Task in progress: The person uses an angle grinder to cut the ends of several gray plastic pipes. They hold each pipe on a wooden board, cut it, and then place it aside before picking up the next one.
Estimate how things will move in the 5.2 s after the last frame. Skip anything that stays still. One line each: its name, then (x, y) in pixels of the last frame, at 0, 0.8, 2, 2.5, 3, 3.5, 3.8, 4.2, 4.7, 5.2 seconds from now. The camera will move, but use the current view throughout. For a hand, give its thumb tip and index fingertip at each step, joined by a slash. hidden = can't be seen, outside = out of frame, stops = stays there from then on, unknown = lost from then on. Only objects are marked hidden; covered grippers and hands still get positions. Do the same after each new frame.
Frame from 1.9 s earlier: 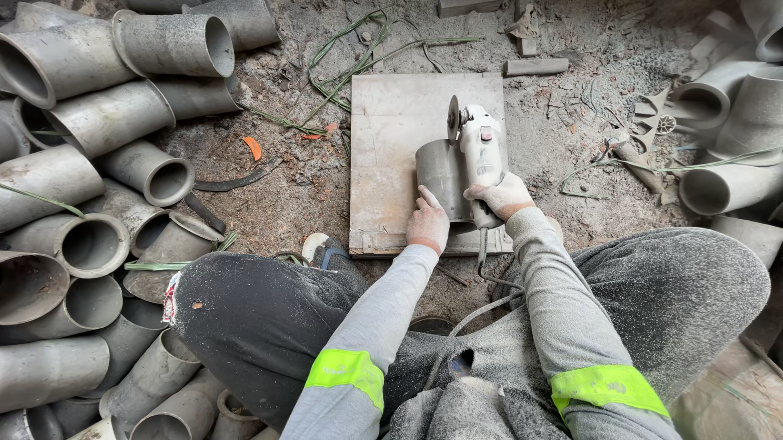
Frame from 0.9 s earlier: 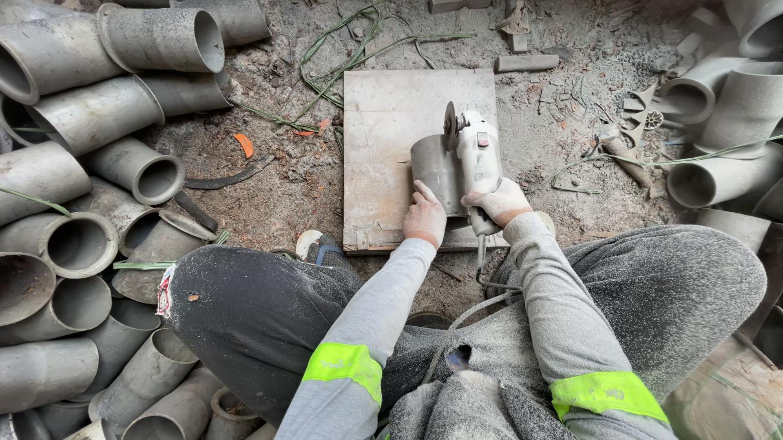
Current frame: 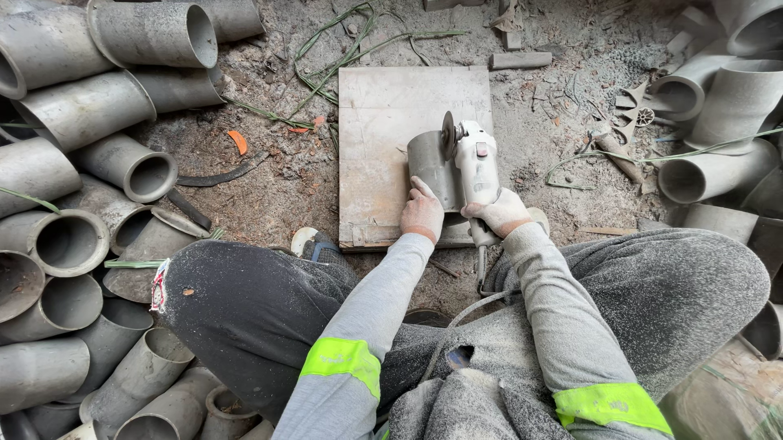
white angle grinder: (476, 170) (481, 186) (485, 206) (487, 215) (489, 221) (490, 223) (516, 197) (501, 198) (497, 198) (488, 195)
gray flanged pipe: (434, 172) (437, 172) (436, 170) (436, 169) (438, 168) (439, 168) (435, 176) (357, 135) hidden hidden
left hand: (428, 201)/(409, 175) (430, 199)/(411, 175) (431, 199)/(412, 174) (433, 198)/(412, 174) (433, 196)/(413, 173) (433, 196)/(413, 173) (419, 196)/(407, 175) (348, 104)/(336, 99) (507, 20)/outside (274, 320)/(262, 293)
right hand: (465, 211)/(474, 203) (469, 230)/(478, 219) (476, 251)/(487, 242) (478, 261)/(487, 250) (479, 268)/(492, 253) (482, 268)/(495, 253) (502, 245)/(514, 225) (491, 234)/(496, 232) (486, 235)/(491, 230) (481, 233)/(485, 227)

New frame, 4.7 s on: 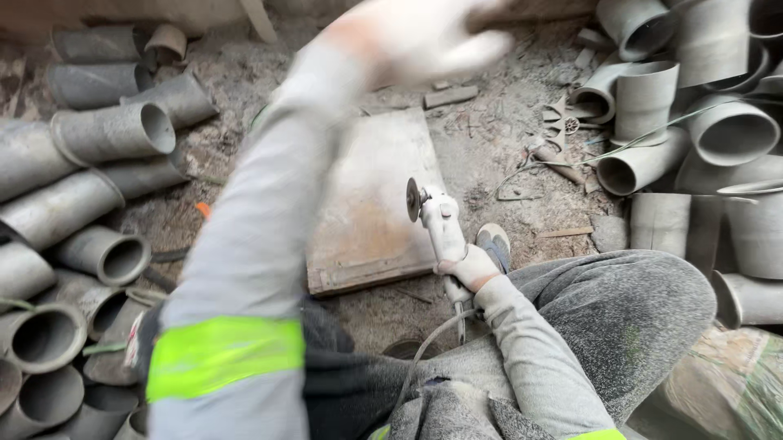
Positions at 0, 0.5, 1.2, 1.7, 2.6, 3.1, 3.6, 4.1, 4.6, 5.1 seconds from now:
white angle grinder: (444, 232) (436, 230) (430, 231) (437, 227) (438, 215) (418, 184) (410, 175) (409, 176) (409, 178) (410, 183)
brownish-gray flanged pipe: hidden hidden (227, 411) (165, 153) (378, 226) (386, 208) stops
left hand: (405, 86)/(404, 51) (245, 386)/(231, 360) (214, 387)/(213, 390) (150, 122)/(156, 130) (379, 274)/(351, 224) (378, 244)/(358, 218) stops
right hand: (438, 269)/(444, 263) (434, 268)/(438, 260) (430, 269)/(432, 260) (434, 267)/(440, 261) (435, 253)/(437, 247) (415, 222)/(424, 212) (405, 212)/(417, 202) (402, 213)/(412, 203) (402, 216)/(414, 206) (404, 221)/(416, 211)

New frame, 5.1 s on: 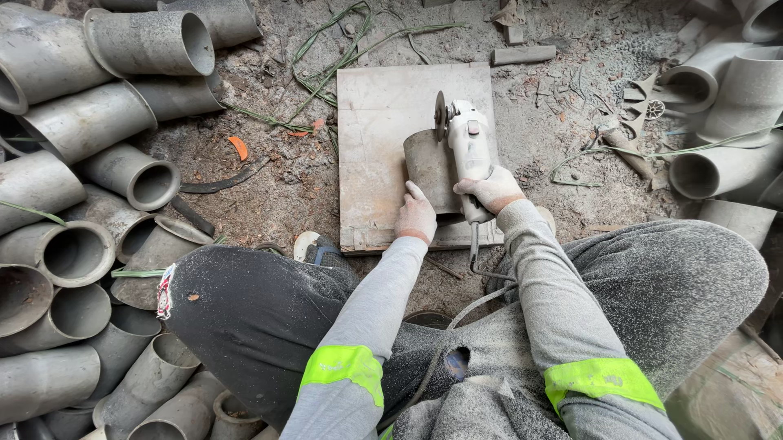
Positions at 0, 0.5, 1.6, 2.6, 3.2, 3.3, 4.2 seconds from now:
white angle grinder: (470, 149) (469, 156) (472, 176) (476, 195) (478, 206) (477, 208) (484, 222)
right hand: (458, 189)/(470, 180) (458, 196)/(469, 189) (461, 216)/(471, 209) (467, 236)/(476, 230) (468, 249)/(479, 241) (469, 252)/(481, 242) (475, 265)/(490, 252)

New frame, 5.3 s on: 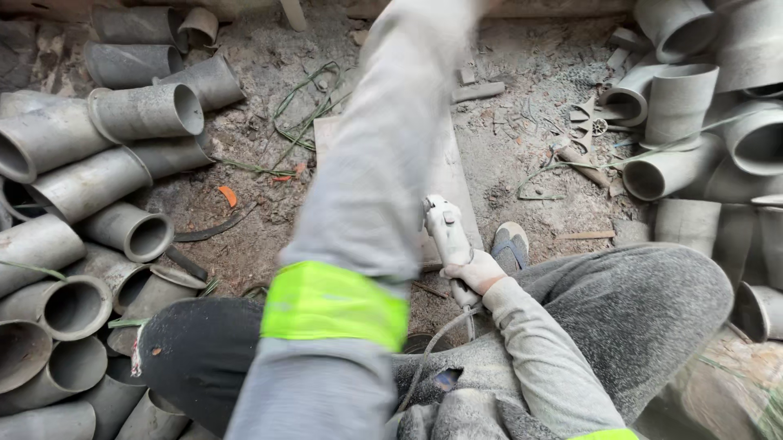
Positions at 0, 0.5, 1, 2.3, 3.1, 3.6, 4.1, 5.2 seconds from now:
white angle grinder: (449, 241) (453, 236) (447, 239) (434, 223) (442, 205) (423, 199) (413, 174) (404, 174)
gray flanged pipe: hidden hidden hidden (206, 202) (366, 234) (386, 218) (385, 210) (384, 208)
left hand: (451, 43)/(458, 29) (189, 231)/(173, 227) (241, 420)/(224, 411) (153, 158)/(168, 171) (364, 281)/(361, 233) (373, 251)/(356, 227) (377, 244)/(359, 222) (377, 242)/(357, 221)
right hand: (448, 270)/(452, 268) (447, 271)/(455, 266) (443, 272)/(448, 269) (435, 259)/(438, 257) (438, 241)/(443, 237) (422, 236)/(427, 228) (410, 212)/(417, 203) (405, 212)/(411, 204)

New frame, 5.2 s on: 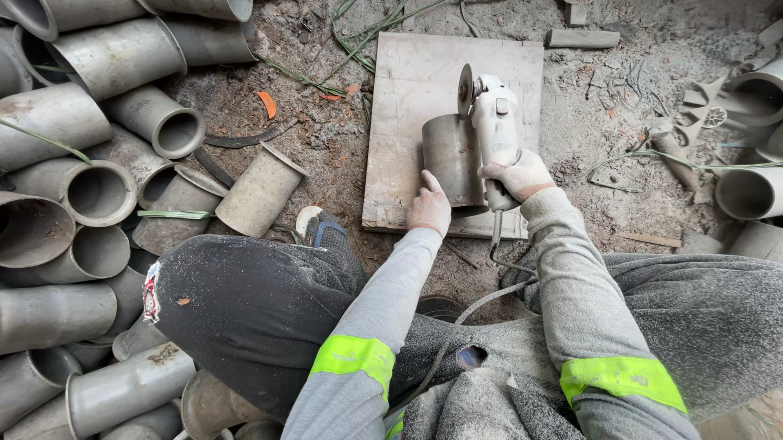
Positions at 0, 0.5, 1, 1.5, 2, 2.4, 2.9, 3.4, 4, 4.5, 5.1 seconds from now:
white angle grinder: (494, 130) (494, 133) (494, 142) (494, 153) (495, 163) (495, 172) (496, 183) (496, 191) (497, 205) (498, 215) (501, 224)
right hand: (484, 173)/(491, 165) (483, 176)/(490, 169) (483, 184)/(491, 178) (485, 195)/(493, 190) (484, 205)/(492, 198) (483, 215)/(493, 207) (484, 227)/(500, 217) (483, 235)/(496, 225) (483, 246)/(495, 235) (484, 259)/(497, 246) (488, 271)/(501, 256)

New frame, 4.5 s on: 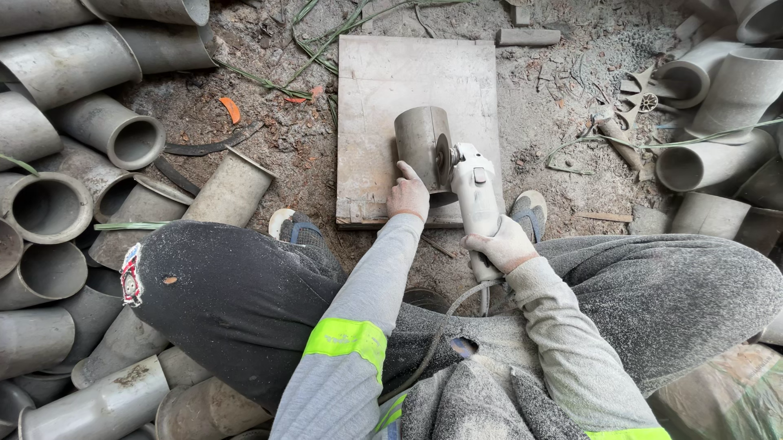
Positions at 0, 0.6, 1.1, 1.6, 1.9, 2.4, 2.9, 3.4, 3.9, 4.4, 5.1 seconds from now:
white angle grinder: (475, 198) (477, 208) (508, 192) (500, 251) (490, 180) (474, 180) (507, 175) (515, 172) (503, 151) (479, 107) (468, 87)
gray flanged pipe: (425, 150) (425, 152) (401, 171) hidden hidden hidden hidden hidden hidden hidden hidden
light gray flanged pipe: (229, 193) (229, 193) (229, 193) (229, 193) (231, 194) (236, 196) (397, 79) (405, 148) (422, 143) stops
left hand: (413, 183)/(395, 160) (414, 184)/(396, 162) (378, 169)/(371, 166) outside (352, 54)/(343, 29) (280, 170)/(278, 162) (406, 124)/(404, 120) (419, 199)/(402, 189) (407, 176)/(392, 144) (411, 169)/(395, 142) (413, 167)/(397, 140)
right hand: (465, 241)/(475, 229) (469, 253)/(480, 239) (494, 230)/(499, 225) (482, 212)/(483, 215) (478, 213)/(481, 213) (469, 215)/(472, 213) (493, 207)/(498, 207) (499, 207)/(503, 206) (488, 193)/(491, 188) (469, 146)/(474, 142) (458, 125)/(462, 120)

